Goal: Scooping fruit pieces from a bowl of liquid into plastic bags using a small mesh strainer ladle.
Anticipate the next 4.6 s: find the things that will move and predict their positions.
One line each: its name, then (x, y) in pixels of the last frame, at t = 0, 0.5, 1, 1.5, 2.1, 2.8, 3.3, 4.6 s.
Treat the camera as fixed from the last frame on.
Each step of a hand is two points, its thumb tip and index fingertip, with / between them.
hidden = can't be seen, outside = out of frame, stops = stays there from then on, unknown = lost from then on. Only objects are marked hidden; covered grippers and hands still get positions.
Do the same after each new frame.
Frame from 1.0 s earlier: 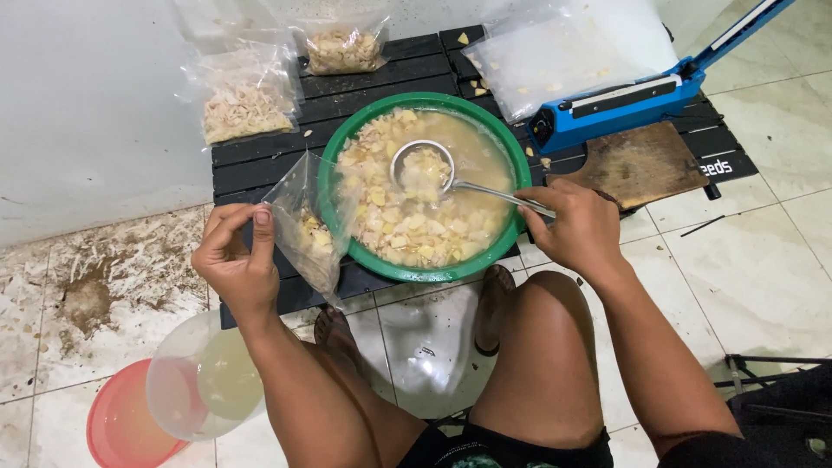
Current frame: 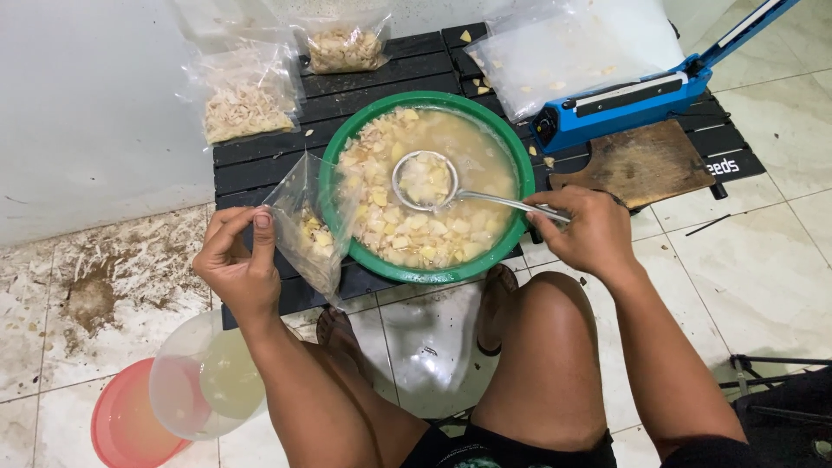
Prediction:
metal mesh strainer ladle: (456, 192) (452, 188) (452, 186) (472, 132) (473, 116) (462, 160) stops
right hand: (533, 215)/(527, 203) (527, 212)/(522, 197) (527, 208)/(519, 194) (559, 176)/(553, 157) (564, 170)/(565, 153) (537, 202)/(534, 190) (537, 209)/(534, 201) (527, 217)/(525, 210)

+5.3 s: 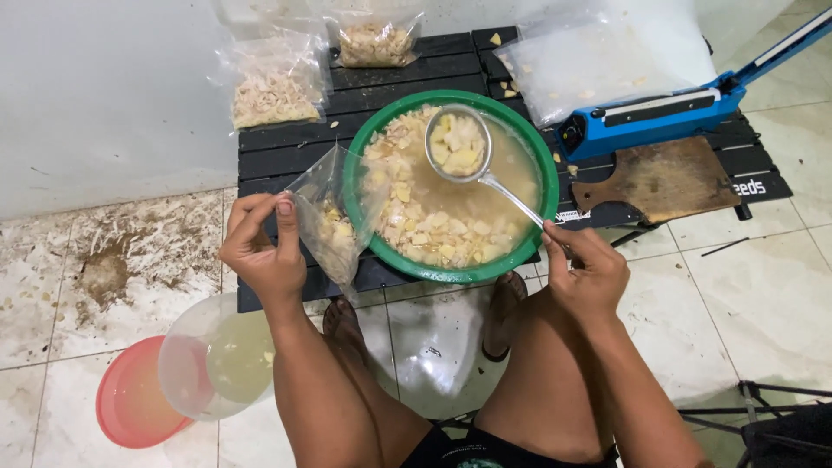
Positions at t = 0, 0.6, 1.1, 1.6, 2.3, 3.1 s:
metal mesh strainer ladle: (485, 177) (495, 171) stops
right hand: (545, 236)/(544, 227) (553, 231)/(550, 225) (553, 233)/(552, 225) (554, 232)/(553, 224) (563, 237)/(562, 230) (561, 235)/(563, 223)

